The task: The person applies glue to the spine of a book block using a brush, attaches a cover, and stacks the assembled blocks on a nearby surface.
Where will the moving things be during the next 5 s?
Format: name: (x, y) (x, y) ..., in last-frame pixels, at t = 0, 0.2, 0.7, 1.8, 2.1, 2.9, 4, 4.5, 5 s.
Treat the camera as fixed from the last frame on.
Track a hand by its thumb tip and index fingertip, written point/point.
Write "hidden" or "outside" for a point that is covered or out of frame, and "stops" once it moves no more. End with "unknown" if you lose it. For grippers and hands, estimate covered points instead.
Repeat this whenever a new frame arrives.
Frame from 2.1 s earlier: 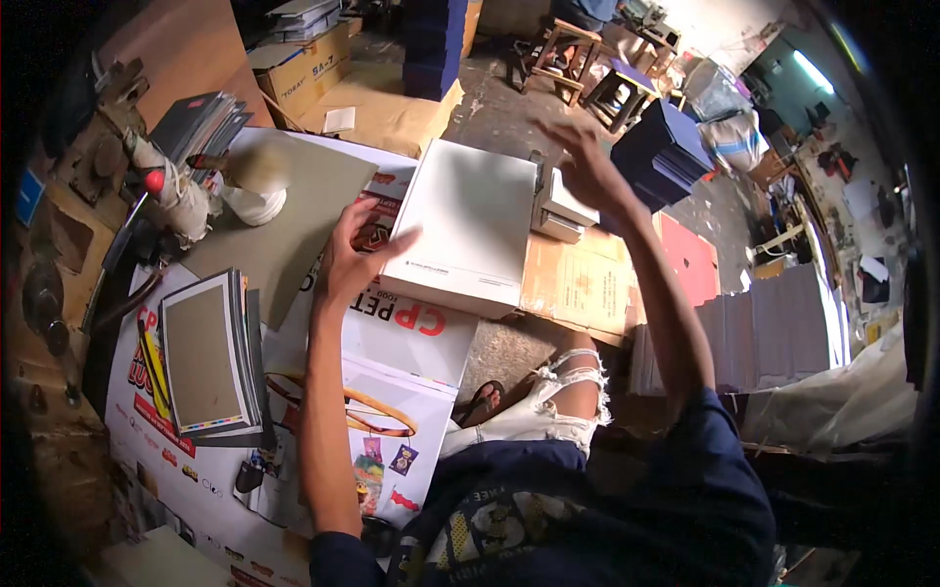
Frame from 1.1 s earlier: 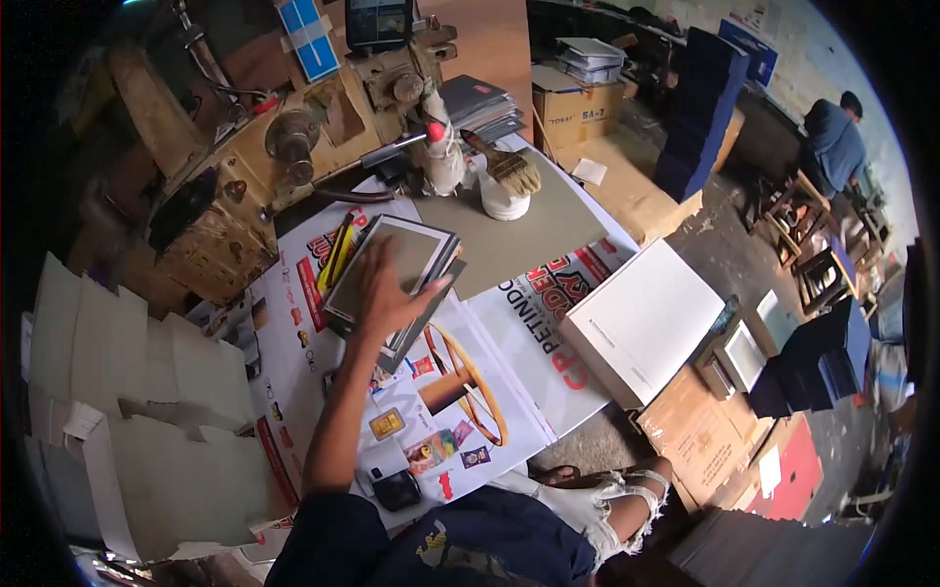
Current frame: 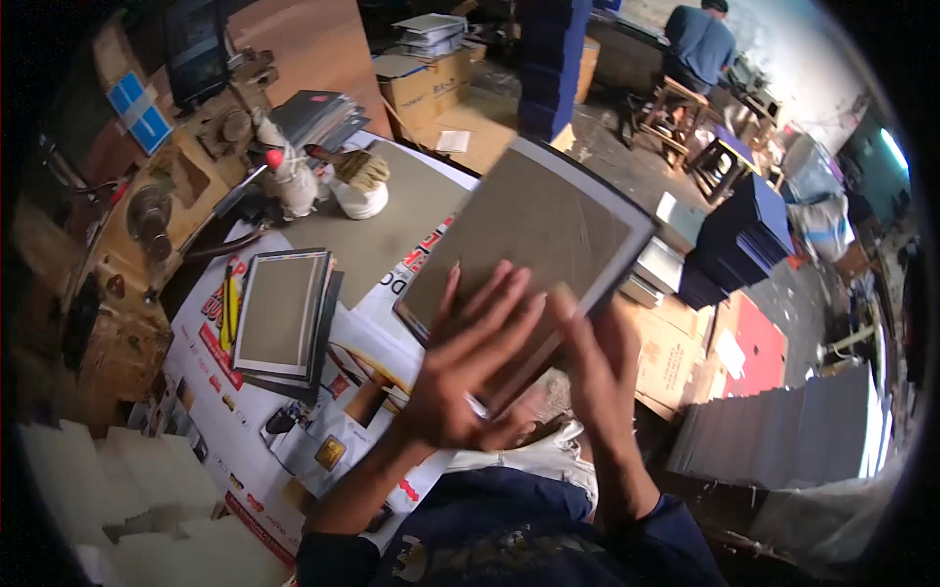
thick white sewn book block: (537, 274) (537, 274) (537, 274) (537, 274) (537, 274) (537, 274) (516, 262) (538, 274) (544, 283)
grey cover board with white-bordered inside: (526, 264) (569, 243) (549, 258) (540, 254) (540, 254) (540, 254) (528, 255) (553, 268) (560, 279)
left hand: (525, 371)/(530, 297) (475, 250)/(476, 220) (487, 276)/(488, 251) (525, 315)/(506, 257) (525, 318)/(505, 258) (518, 313)/(496, 259) (529, 219)/(531, 186) (526, 227)/(523, 199) (531, 240)/(512, 213)
right hand: (562, 304)/(564, 270) (621, 239)/(616, 235) (596, 254)/(622, 269) outside outside outside (529, 366)/(534, 347) (545, 332)/(550, 336) (533, 327)/(539, 331)

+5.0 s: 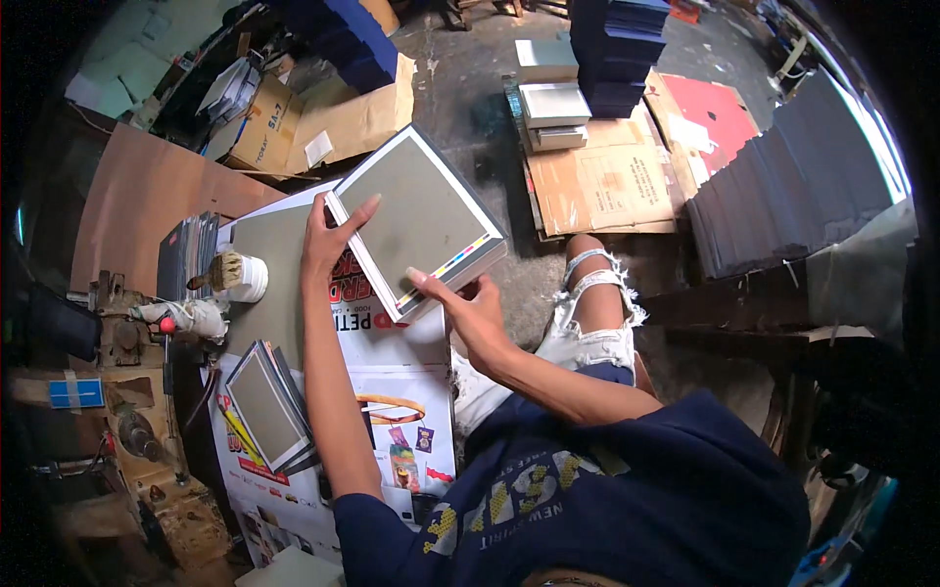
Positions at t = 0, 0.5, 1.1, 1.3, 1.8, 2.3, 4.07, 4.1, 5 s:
thick white sewn book block: (414, 229) (472, 258) (461, 332) (395, 371) (393, 396) (394, 400) (405, 401) (410, 404) (395, 394)
grey cover board with white-bordered inside: (417, 217) (475, 241) (458, 328) (422, 412) (425, 427) (424, 430) (437, 434) (442, 435) (432, 423)
left hand: (375, 206)/(352, 195) (409, 248)/(392, 275) (410, 384)/(389, 351) (397, 446)/(367, 422) (410, 466)/(378, 455) (409, 469)/(379, 460) (416, 476)/(389, 465) (414, 480)/(390, 465) (406, 478)/(366, 466)
right hand: (421, 278)/(447, 267) (561, 250)/(540, 251) (555, 323)/(511, 271) (506, 355)/(439, 283) (449, 356)/(369, 324) (449, 346)/(370, 320) (461, 380)/(392, 318) (456, 375)/(395, 309) (483, 339)/(434, 267)

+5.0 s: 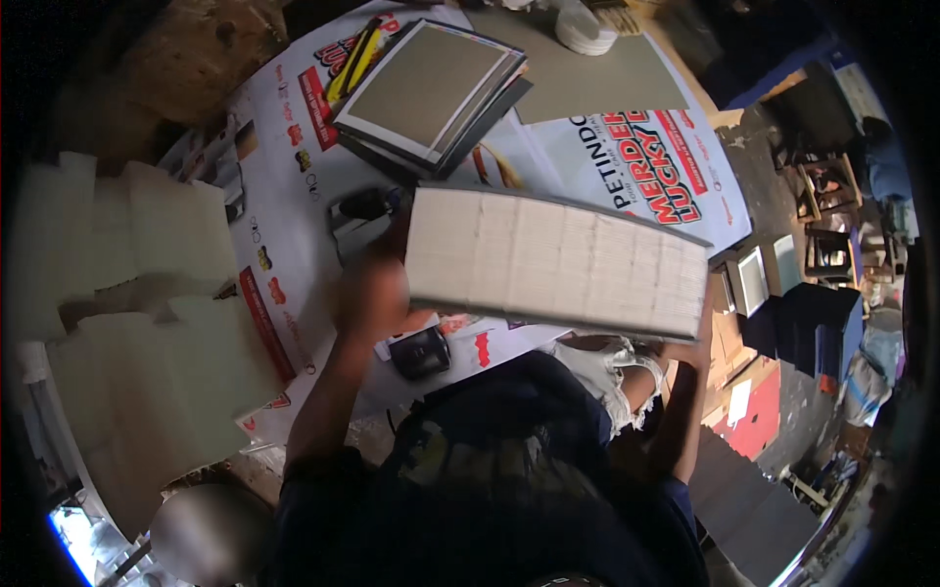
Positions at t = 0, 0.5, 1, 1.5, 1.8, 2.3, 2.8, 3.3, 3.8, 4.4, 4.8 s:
thick white sewn book block: (558, 261) (545, 258) (646, 362) (690, 353) (790, 295) (846, 347) (817, 325) (770, 285) (761, 284) stops
grey cover board with white-bordered inside: (551, 321) (540, 318) (671, 321) (760, 323) (796, 324) (815, 325) (824, 326) (776, 288) (766, 285) stops
left hand: (434, 302)/(421, 245) (421, 306)/(410, 255) (624, 435)/(660, 353) (707, 411)/(742, 338) (700, 255)/(696, 206) (783, 274)/(771, 265) (802, 273)/(794, 272) (770, 281)/(761, 276) (763, 283)/(753, 272) stops
right hand: (654, 342)/(678, 258) (646, 342)/(661, 251) (668, 357)/(684, 321) (669, 358)/(677, 334) (764, 383)/(773, 342) (870, 406)/(864, 405) (802, 353)/(789, 350) (745, 302)/(736, 307) (737, 302)/(729, 303) stops

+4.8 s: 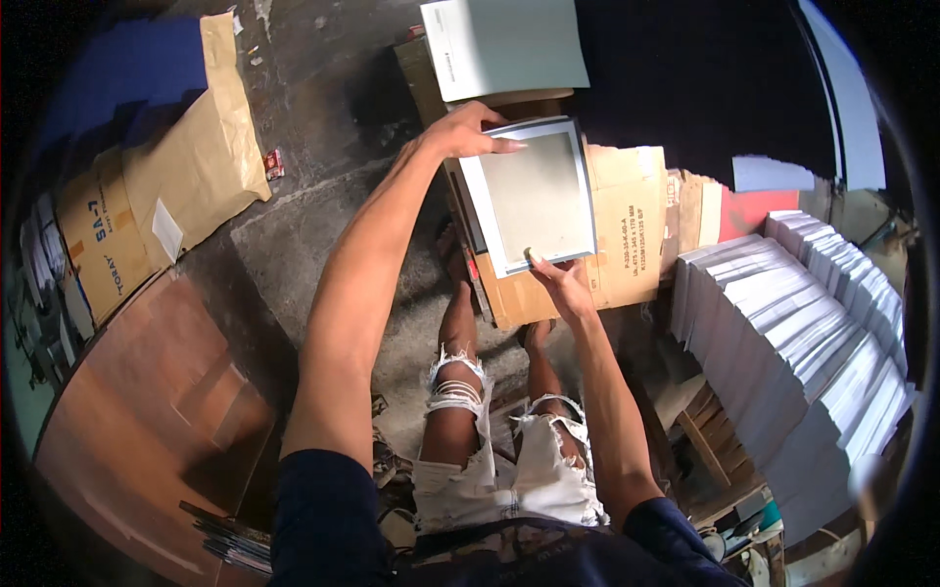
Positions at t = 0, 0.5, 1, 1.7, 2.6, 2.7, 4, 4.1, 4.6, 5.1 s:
grey cover board with red logo: (364, 575) (364, 575) (364, 575) (364, 575) (364, 575) (364, 574) outside outside (395, 543) (419, 584)
left hand: (525, 152)/(506, 130) (485, 168)/(445, 122) (528, 509)/(526, 501) (520, 494)/(515, 489) (407, 586)/outside (393, 566)/(370, 581) outside outside outside outside
right hand: (536, 258)/(542, 241) (551, 365)/(553, 362) (541, 501)/(542, 493) (528, 487)/(530, 476) (525, 456)/(526, 452) (525, 464)/(526, 459) outside/(439, 586) outside/(438, 575) (406, 546)/(424, 534) (434, 571)/(440, 567)

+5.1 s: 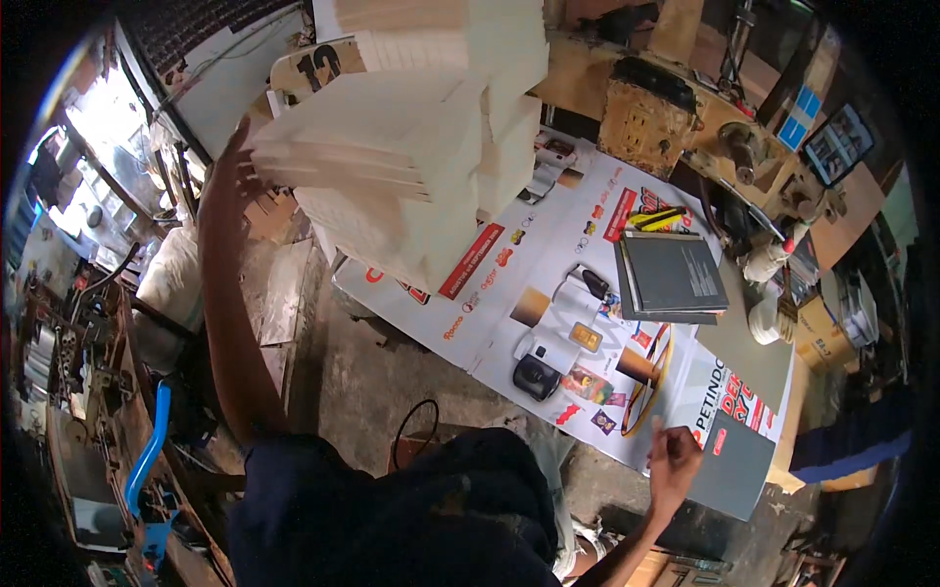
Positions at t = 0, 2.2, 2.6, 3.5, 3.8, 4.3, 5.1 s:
stack of white book blocks: (367, 139) (601, 393) (606, 411) (607, 394) (600, 391) (608, 374) (622, 358)
thin bundle of white book blocks: hidden (402, 84) (617, 319) hidden hidden hidden hidden
left hand: (245, 123)/(268, 137) outside (566, 244)/(568, 233) (533, 358)/(525, 386) (536, 330)/(522, 331) (534, 365)/(543, 331) (566, 377)/(584, 337)
right hand: (661, 424)/(661, 442) (647, 430)/(651, 401) (688, 411)/(653, 393) (703, 420)/(661, 396) (667, 415)/(657, 403) (643, 439)/(701, 377) (618, 417)/(677, 385)

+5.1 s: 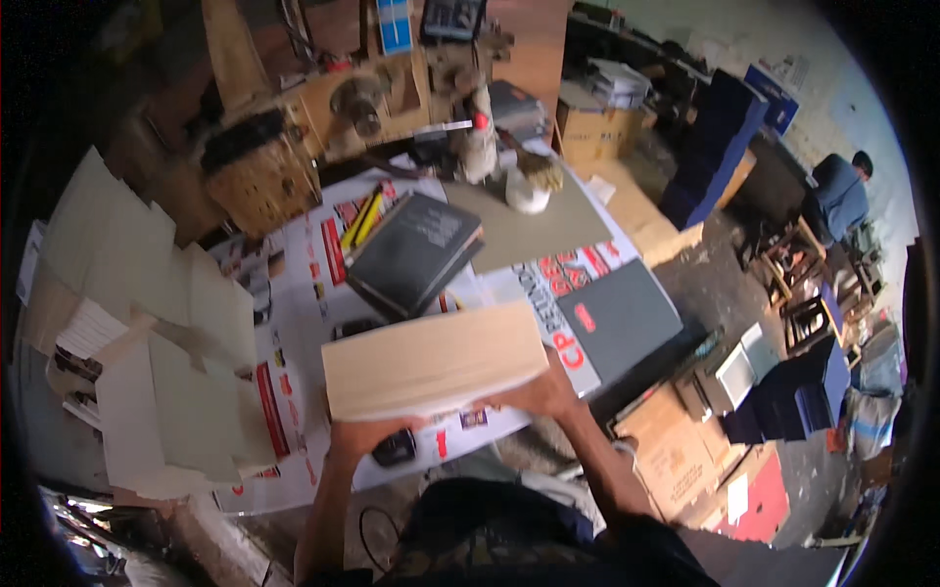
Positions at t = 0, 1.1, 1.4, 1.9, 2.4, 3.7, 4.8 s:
stack of white book blocks: (436, 362) (453, 383) (463, 384) stops
left hand: (418, 417)/(398, 376) (423, 455)/(392, 412) (343, 334)/(335, 344) (319, 299)/(327, 327) (327, 297)/(332, 326) (335, 296)/(337, 324) (336, 297)/(338, 324)
right hand: (484, 401)/(500, 328) (507, 384)/(533, 352) (521, 258)/(542, 225) (463, 21)/outside (480, 29)/(475, 1) (506, 9)/outside outside

